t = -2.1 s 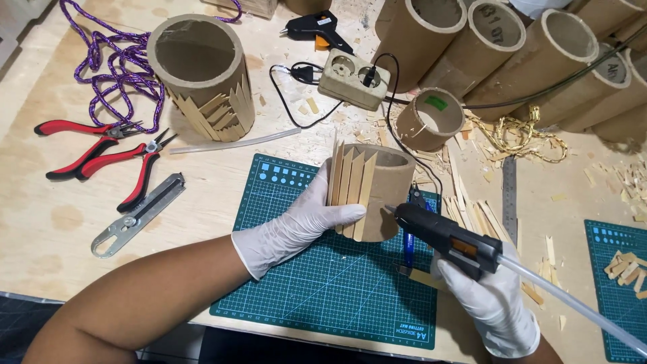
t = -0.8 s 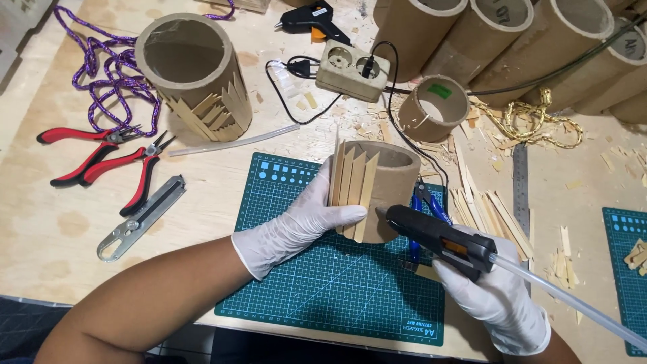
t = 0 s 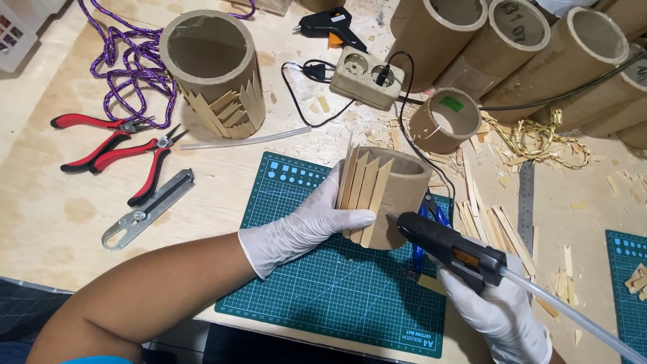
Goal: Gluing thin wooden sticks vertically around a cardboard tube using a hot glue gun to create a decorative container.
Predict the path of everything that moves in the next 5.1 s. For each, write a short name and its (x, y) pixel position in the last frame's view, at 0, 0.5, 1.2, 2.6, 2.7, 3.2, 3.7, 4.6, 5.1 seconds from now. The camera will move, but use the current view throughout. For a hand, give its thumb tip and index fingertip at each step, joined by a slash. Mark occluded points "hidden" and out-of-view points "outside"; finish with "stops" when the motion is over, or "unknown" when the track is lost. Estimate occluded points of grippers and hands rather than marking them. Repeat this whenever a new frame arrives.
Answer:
short cardboard tube with upright sticks: (384, 197) (383, 197) (382, 196) (363, 175) (363, 175) (374, 194) (379, 200) (387, 203) (386, 203)
black hot glue gun with glue stick: (453, 250) (452, 249) (450, 250) (487, 188) (487, 152) (473, 115) stops
left hand: (369, 215)/(364, 162) (368, 213)/(363, 161) (368, 214)/(362, 162) (364, 207)/(345, 144) (361, 202)/(345, 146) (372, 209)/(367, 154) (367, 222)/(371, 161) stops
right hand: (441, 272)/(443, 242) (439, 273)/(442, 240) (461, 270)/(450, 242) (492, 224)/(505, 180) (497, 187)/(498, 143) (515, 158)/(523, 137) (509, 240)/(508, 223) (452, 219)/(462, 166) (460, 222)/(482, 182)

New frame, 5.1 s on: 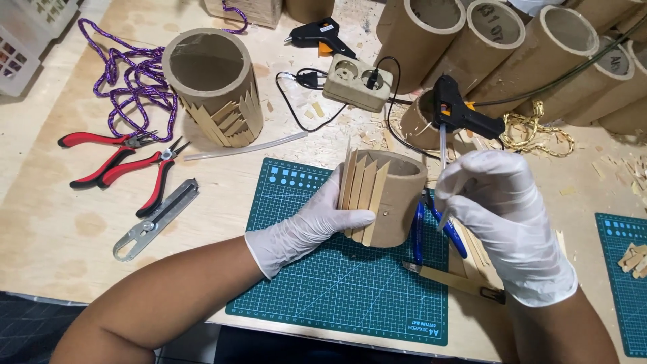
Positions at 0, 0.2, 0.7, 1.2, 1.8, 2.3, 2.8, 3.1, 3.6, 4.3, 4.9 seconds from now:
pointed wooden stick: (448, 210) (432, 212) (453, 209) (458, 187) (428, 210) (398, 215) (396, 211) (394, 210) stops
right hand: (451, 208)/(467, 169) (440, 211)/(449, 173) (442, 224)/(442, 199) (469, 185)/(456, 144) (446, 194)/(452, 172) (414, 197)/(419, 174) (408, 187)/(410, 166) (408, 185)/(408, 165) (405, 183)/(406, 162) (403, 182)/(406, 161) (404, 183)/(406, 156)

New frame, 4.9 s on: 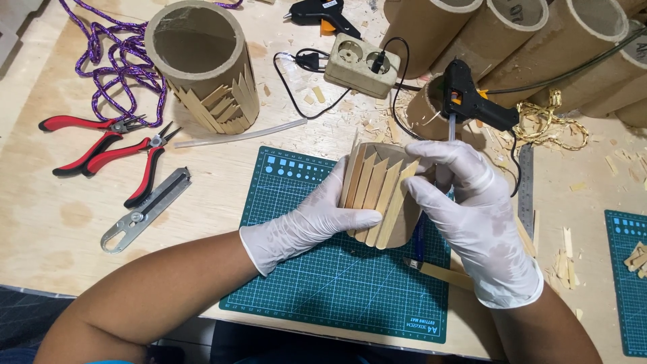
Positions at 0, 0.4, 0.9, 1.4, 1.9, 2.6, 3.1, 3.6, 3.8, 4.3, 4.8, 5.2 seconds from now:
short cardboard tube with upright sticks: (386, 195) (385, 193) (386, 194) (386, 193) (385, 192) (385, 191) (385, 191) (386, 192) (383, 192) (384, 184) (377, 168) (377, 159)
pointed wooden stick: (395, 205) (394, 202) (396, 202) (396, 201) (395, 200) (395, 198) (395, 199) (396, 198) (394, 203) (408, 193) (405, 183) (389, 164)
left hand: (376, 216)/(370, 159) (373, 213)/(369, 155) (379, 221)/(369, 155) (377, 218)/(366, 155) (380, 217)/(366, 155) (382, 217)/(365, 153) (382, 216)/(366, 153) (383, 218)/(368, 153) (385, 223)/(366, 151) (379, 211)/(352, 146) (382, 205)/(339, 128) (371, 179)/(348, 123)
right hand: (410, 180)/(413, 151) (419, 191)/(430, 153) (394, 228)/(406, 198) (389, 225)/(402, 195) (387, 223)/(400, 193) (388, 221)/(399, 191) (387, 222)/(398, 193) (387, 223)/(399, 193) (398, 228)/(415, 188) (430, 200)/(428, 168) (413, 194)/(419, 149) (418, 195)/(422, 154)

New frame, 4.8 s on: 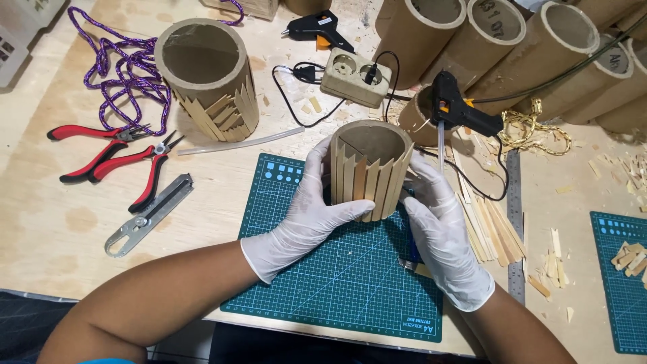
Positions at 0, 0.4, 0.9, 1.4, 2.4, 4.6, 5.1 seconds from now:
short cardboard tube with upright sticks: (370, 172) (370, 164) (361, 171) (364, 175) (368, 177) (382, 159) (381, 162)
black hot glue gun with glue stick: (457, 106) (457, 106) (457, 106) (448, 101) (504, 210) (452, 221) (448, 224)
pointed wooden stick: (397, 185) (382, 168) (357, 177) (356, 180) (358, 182) (377, 165) (375, 169)
left hand: (375, 206)/(335, 135) (365, 182)/(343, 131) (362, 198)/(333, 144) (368, 197)/(348, 146) (364, 197)/(348, 154) (376, 177)/(366, 133) (375, 181)/(363, 137)
right hand: (404, 195)/(410, 154) (409, 196)/(412, 158) (399, 209)/(399, 173) (454, 136)/(470, 95) (459, 238)/(458, 198) (432, 241)/(438, 221) (445, 239)/(447, 222)

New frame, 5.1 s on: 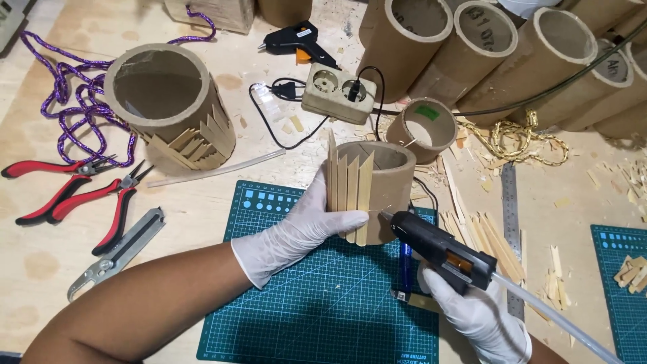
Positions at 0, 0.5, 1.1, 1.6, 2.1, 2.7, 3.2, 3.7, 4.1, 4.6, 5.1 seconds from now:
short cardboard tube with upright sticks: (370, 192) (373, 194) (370, 195) (370, 196) (370, 196) (370, 196) (368, 193) (358, 182) (355, 182) (354, 180) (360, 186)
black hot glue gun with glue stick: (445, 251) (443, 252) (441, 251) (443, 255) (443, 253) (444, 254) (440, 257) (418, 264) (416, 249) (450, 127) (452, 133)
left hand: (363, 218)/(350, 161) (365, 218)/(352, 162) (362, 218)/(351, 163) (363, 221)/(351, 164) (362, 220)/(350, 163) (361, 221)/(348, 163) (362, 221)/(346, 163) (367, 221)/(329, 152) (367, 217)/(328, 149) (358, 214)/(331, 154) (358, 219)/(336, 160)
right hand: (442, 263)/(444, 245) (423, 273)/(430, 244) (451, 261)/(437, 242) (423, 276)/(435, 238) (425, 274)/(437, 243) (424, 273)/(436, 244) (458, 269)/(448, 261) (413, 272)/(427, 242) (430, 257)/(434, 219) (461, 149)/(464, 114) (486, 227)/(480, 222)

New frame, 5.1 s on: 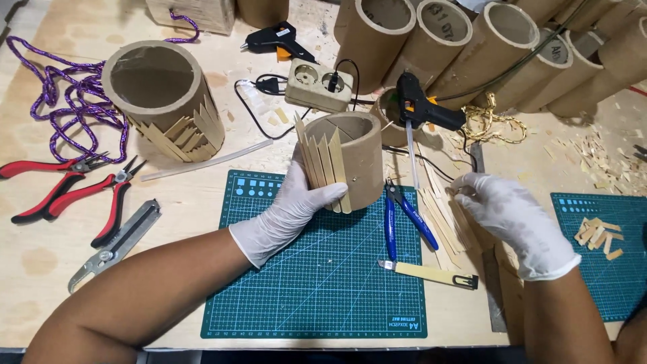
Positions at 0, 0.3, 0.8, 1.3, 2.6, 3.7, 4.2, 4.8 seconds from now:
short cardboard tube with upright sticks: (343, 162) (346, 166) (350, 168) (354, 176) (358, 179) stops
pointed wooden stick: (340, 171) (342, 175) (345, 177) (350, 180) (355, 184) stops
pointed wooden stick: hidden hidden (444, 181) (400, 182) (376, 192) (404, 200) (383, 195) (370, 192)
left hand: (343, 187)/(320, 142) (345, 191)/(322, 143) (347, 193)/(329, 143) (348, 197)/(338, 147) (354, 202)/(337, 148) (352, 202)/(342, 152) stops
right hand: (458, 194)/(453, 192) (451, 201)/(445, 188) (440, 190)/(445, 189) (406, 177)/(402, 125) (380, 171)/(382, 142) (417, 164)/(421, 156) (395, 161)/(391, 142) (380, 158)/(379, 145)

